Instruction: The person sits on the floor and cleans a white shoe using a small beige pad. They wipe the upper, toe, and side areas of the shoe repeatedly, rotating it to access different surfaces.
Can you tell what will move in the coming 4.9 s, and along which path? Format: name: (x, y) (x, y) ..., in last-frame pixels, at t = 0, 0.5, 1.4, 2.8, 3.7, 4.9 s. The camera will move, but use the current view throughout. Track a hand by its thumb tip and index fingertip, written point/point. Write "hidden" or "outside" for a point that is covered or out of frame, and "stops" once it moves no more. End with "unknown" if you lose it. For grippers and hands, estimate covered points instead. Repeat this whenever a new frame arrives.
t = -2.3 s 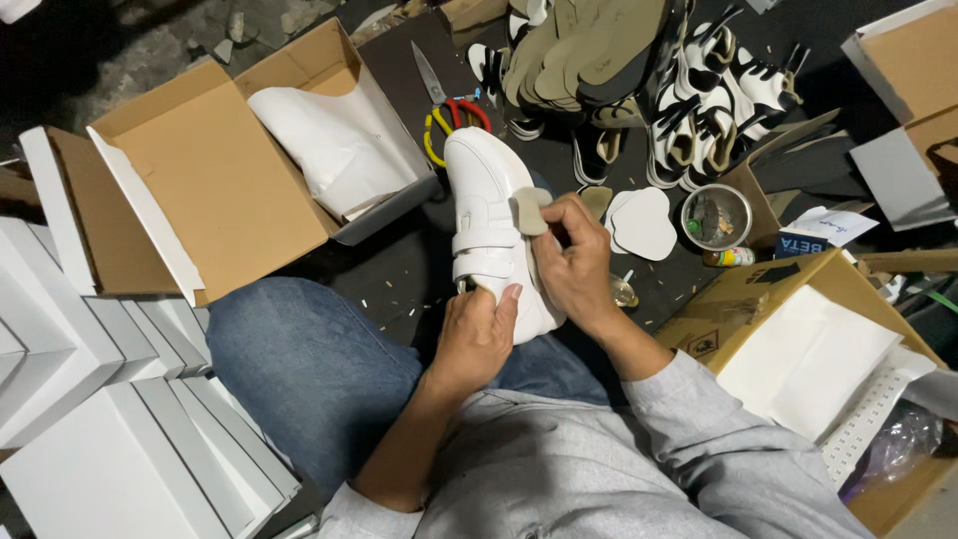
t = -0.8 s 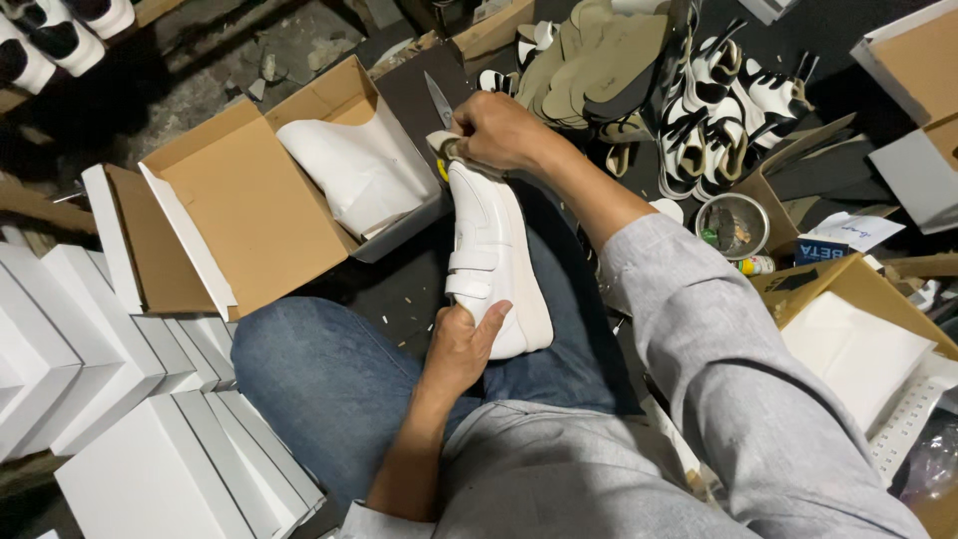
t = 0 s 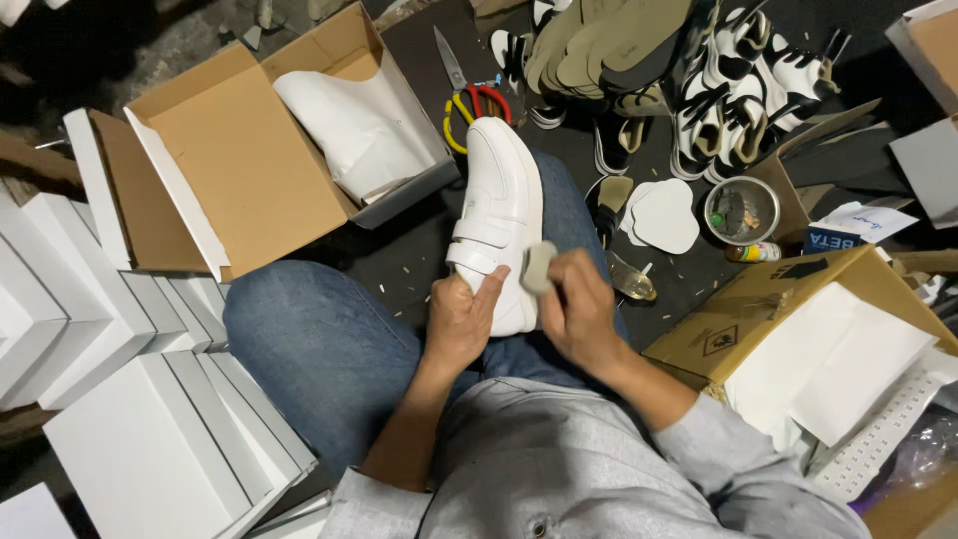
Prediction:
white shoe with velcro straps: (498, 225) (495, 232) (497, 237) (496, 246) (535, 312) (546, 308)
small beige cleaning pad: (539, 266) (474, 102) (574, 173) (546, 252) (541, 290) (579, 285)
left hand: (501, 273)/(496, 307) (503, 277)/(489, 309) (502, 256)/(471, 297) (535, 301)/(512, 309) (497, 292)/(499, 310) (508, 308)/(516, 255)
right hand: (547, 286)/(545, 289) (483, 119)/(483, 121) (579, 197)/(578, 202) (562, 261)/(552, 258) (559, 308)/(550, 309) (577, 299)/(572, 293)

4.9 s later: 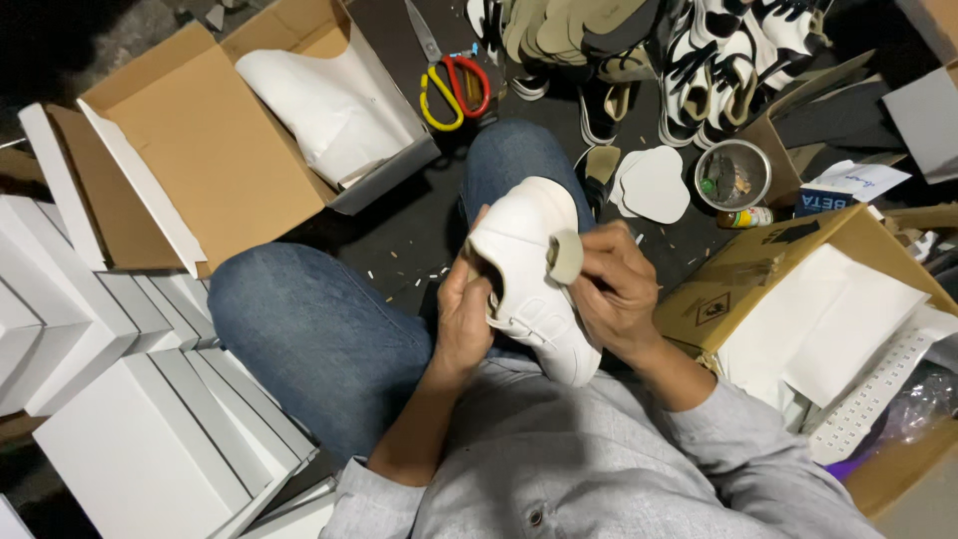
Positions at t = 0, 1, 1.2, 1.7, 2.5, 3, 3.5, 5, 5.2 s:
white shoe with velcro straps: (533, 281) (491, 290) (494, 275) (494, 282) (508, 282) (495, 242) (488, 241) (486, 226) (455, 197)
small beige cleaning pad: (564, 256) (521, 204) (511, 285) (527, 286) (584, 171) (538, 176) (510, 185) (564, 121) (598, 127)
left hand: (494, 283)/(500, 228) (472, 257)/(499, 212) (467, 259)/(491, 209) (471, 269)/(474, 218) (430, 297)/(514, 318) (441, 291)/(451, 250) (442, 275)/(451, 235) (402, 253)/(433, 237) (374, 232)/(446, 232)
right hand: (563, 271)/(558, 264) (536, 230)/(524, 226) (516, 309)/(508, 311) (536, 305)/(534, 310) (578, 198)/(576, 195) (555, 210)/(552, 205) (524, 217)/(520, 214) (576, 166)/(575, 159) (600, 157)/(602, 147)

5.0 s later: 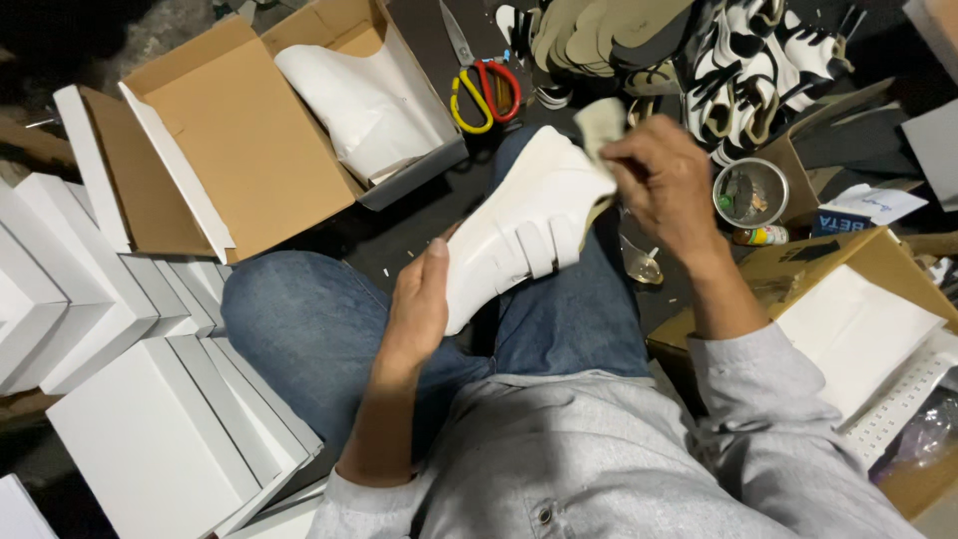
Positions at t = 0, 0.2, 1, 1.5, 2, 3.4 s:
white shoe with velcro straps: (519, 228) (489, 198) (479, 174) (493, 170) (480, 196) (523, 228)
small beige cleaning pad: (600, 129) (637, 136) (505, 243) (476, 267) (552, 179) (561, 239)
left hand: (438, 249)/(465, 236) (408, 228)/(478, 232) (412, 230)/(466, 215) (424, 240)/(464, 218) (417, 248)/(478, 229) (469, 269)/(515, 258)
right hand: (609, 174)/(609, 166) (637, 165)/(640, 155) (523, 279)/(513, 273) (488, 297)/(480, 292) (563, 226)/(554, 219) (561, 264)/(560, 264)

